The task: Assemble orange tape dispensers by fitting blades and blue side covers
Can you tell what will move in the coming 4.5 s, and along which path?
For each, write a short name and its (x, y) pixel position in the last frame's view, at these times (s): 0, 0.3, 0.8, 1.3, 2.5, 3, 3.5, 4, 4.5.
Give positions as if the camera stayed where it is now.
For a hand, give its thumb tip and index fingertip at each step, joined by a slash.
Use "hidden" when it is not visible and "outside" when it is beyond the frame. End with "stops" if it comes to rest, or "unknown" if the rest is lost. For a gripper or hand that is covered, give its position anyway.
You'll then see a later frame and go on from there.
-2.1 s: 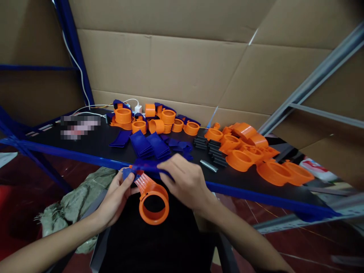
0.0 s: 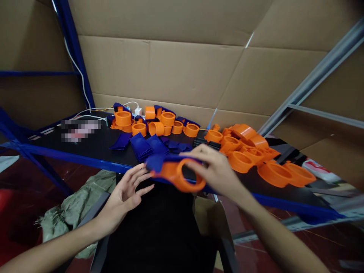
orange tape dispenser body: (179, 174) (193, 116) (177, 117) stops
orange tape dispenser body: (214, 136) (214, 136) (214, 136) (213, 135) (143, 224) (142, 225) (146, 233) (146, 232) (148, 239)
large blue cover plate: (173, 159) (192, 106) hidden hidden hidden hidden hidden hidden hidden
serrated metal blade: hidden hidden hidden hidden (207, 167) (205, 166) (174, 192) (164, 192) (158, 195)
left hand: (139, 191)/(142, 167) (152, 198)/(161, 189) (155, 202)/(164, 206) (156, 203)/(164, 207) (152, 191)/(157, 189) (153, 192)/(157, 189) (159, 201)/(163, 198) (161, 204)/(165, 196) (163, 210)/(167, 202)
right hand: (186, 160)/(180, 153) (195, 111)/(197, 111) (188, 113)/(191, 114) (207, 130)/(209, 130) (212, 169)/(208, 162) (211, 167)/(212, 168) (173, 192)/(177, 194) (165, 194)/(169, 196) (157, 199)/(161, 197)

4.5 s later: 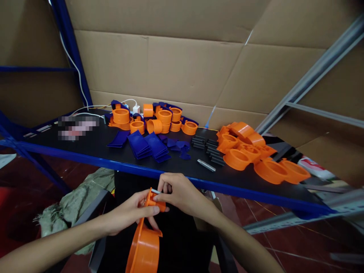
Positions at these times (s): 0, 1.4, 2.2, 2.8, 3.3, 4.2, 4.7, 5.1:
orange tape dispenser body: (146, 235) (149, 227) (143, 229) (131, 226) (132, 228) (136, 221) (134, 229) (136, 235)
serrated metal blade: (156, 192) (148, 182) (148, 185) (141, 175) (142, 176) (144, 176) (147, 181) (147, 183)
black plastic insert: hidden (151, 187) (147, 191) (141, 180) (142, 182) (143, 181) (145, 186) (145, 188)
small blue side cover: (185, 155) (185, 155) (185, 155) (182, 161) (160, 189) (161, 185) (154, 189) (153, 194)
left hand: (161, 207)/(165, 199) (156, 196)/(158, 188) (155, 196)/(155, 191) (142, 179)/(152, 191) (145, 183)/(153, 188) (149, 184)/(149, 181) (152, 190)/(152, 192) (152, 192)/(152, 196)
right hand: (155, 196)/(159, 194) (156, 189)/(152, 187) (160, 196)/(154, 198) (179, 172)/(179, 162) (167, 184)/(162, 183) (164, 192)/(160, 179) (157, 195)/(155, 181) (159, 201)/(156, 186)

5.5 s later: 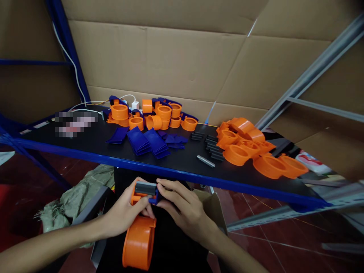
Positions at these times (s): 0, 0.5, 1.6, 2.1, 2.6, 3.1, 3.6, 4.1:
orange tape dispenser body: (140, 229) (151, 229) (139, 219) (141, 207) (144, 202) (139, 202) (145, 210) (148, 203)
large blue cover plate: (156, 141) (156, 141) (156, 141) (159, 137) (152, 174) (149, 188) (158, 211) (158, 193)
serrated metal blade: (146, 184) (149, 179) hidden hidden hidden (126, 170) (137, 207) (131, 177)
small blue side cover: (155, 196) (161, 190) (131, 183) (132, 176) (131, 171) (127, 184) (140, 230) (135, 191)
left hand: (152, 193)/(151, 193) (141, 187)/(156, 173) (139, 187)/(147, 174) (135, 170)/(147, 171) (132, 165)/(142, 163) (140, 188)/(138, 163) (150, 237)/(154, 190) (147, 195)/(145, 171)
right hand: (162, 202)/(155, 189) (165, 196)/(160, 184) (164, 139)/(166, 139) (167, 130)/(168, 132) (172, 187)/(162, 183) (161, 221)/(157, 192) (159, 208)/(164, 198) (156, 210)/(156, 186)

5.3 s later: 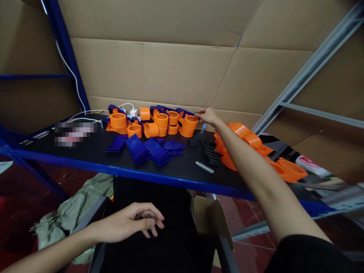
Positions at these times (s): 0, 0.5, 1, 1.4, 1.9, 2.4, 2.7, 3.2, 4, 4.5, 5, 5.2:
orange tape dispenser body: (239, 130) (239, 130) (236, 123) (160, 194) (135, 221) (136, 227) (138, 230) (139, 235) (134, 235) (136, 233) (145, 230) (144, 231)
serrated metal blade: hidden hidden hidden (202, 167) (202, 167) (202, 166) (200, 165) (159, 197) (151, 190) (150, 189) (144, 183) (142, 185)
black plastic insert: hidden hidden hidden hidden hidden hidden hidden hidden (216, 163) (217, 163) (149, 188) (145, 190)
left hand: (157, 221)/(166, 218) (156, 217)/(165, 216) (157, 217)/(165, 217) (138, 188)/(152, 173) (148, 192)/(150, 189) (151, 195)/(152, 195) (153, 199)/(154, 188) (156, 207)/(158, 193) (151, 196)/(155, 189) (151, 197)/(154, 188) (151, 197)/(151, 185) (151, 197)/(152, 185)

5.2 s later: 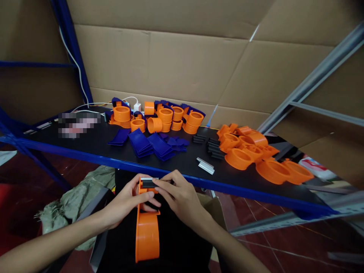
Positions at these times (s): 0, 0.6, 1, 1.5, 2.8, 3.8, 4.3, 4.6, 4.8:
orange tape dispenser body: (147, 224) (134, 229) (134, 227) (137, 226) (135, 229) (162, 228) (144, 214) (151, 221) (150, 217)
black plastic insert: (148, 184) (146, 187) (146, 184) (142, 180) (142, 183) (150, 187) (146, 181) hidden hidden
small blue side cover: hidden (174, 141) (174, 141) (166, 172) (153, 187) (162, 187) (152, 183) (133, 177) (128, 176)
left hand: (155, 192)/(155, 180) (150, 186)/(154, 180) (151, 188)/(152, 181) (149, 183)/(152, 177) (149, 185)/(149, 183) (145, 195)/(158, 178) (144, 192)/(146, 174) (133, 174)/(150, 171) (129, 173)/(154, 172)
right hand: (161, 187)/(154, 179) (180, 148)/(175, 135) (174, 143)/(171, 138) (164, 174)/(166, 171) (157, 195)/(151, 175) (161, 192)/(156, 174) (147, 232)/(146, 213) (161, 203)/(157, 202) (160, 198)/(150, 202)

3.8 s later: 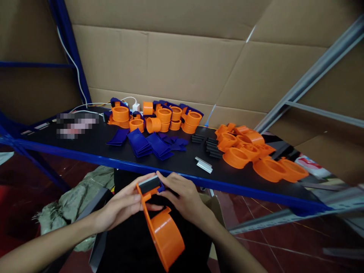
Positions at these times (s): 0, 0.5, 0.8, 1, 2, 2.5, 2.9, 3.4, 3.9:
orange tape dispenser body: (161, 226) (143, 213) (152, 219) (151, 215) (151, 195) (153, 200) (154, 202) (152, 200) (143, 207)
large blue cover plate: (159, 144) (159, 144) (159, 144) (159, 144) (164, 145) (165, 179) (158, 180) (155, 179) (159, 211)
serrated metal blade: (148, 180) (140, 177) hidden hidden hidden hidden hidden hidden (132, 203)
small blue side cover: (161, 186) (151, 182) (132, 176) (128, 175) (130, 171) (133, 175) (132, 177) (132, 180) (132, 225)
left hand: (145, 194)/(157, 177) (143, 191)/(145, 173) (132, 173)/(149, 171) (128, 172)/(153, 171) (137, 172)/(139, 169) (138, 174)/(141, 170) (140, 179)/(140, 173) (141, 182)/(138, 174) (148, 227)/(152, 189)
right hand: (160, 191)/(155, 173) (147, 230)/(145, 212) (160, 201)/(156, 201) (159, 197)/(149, 201) (172, 148)/(175, 146) (176, 187)/(177, 189) (175, 191)/(173, 192) (174, 195)/(169, 195) (161, 202)/(162, 193)

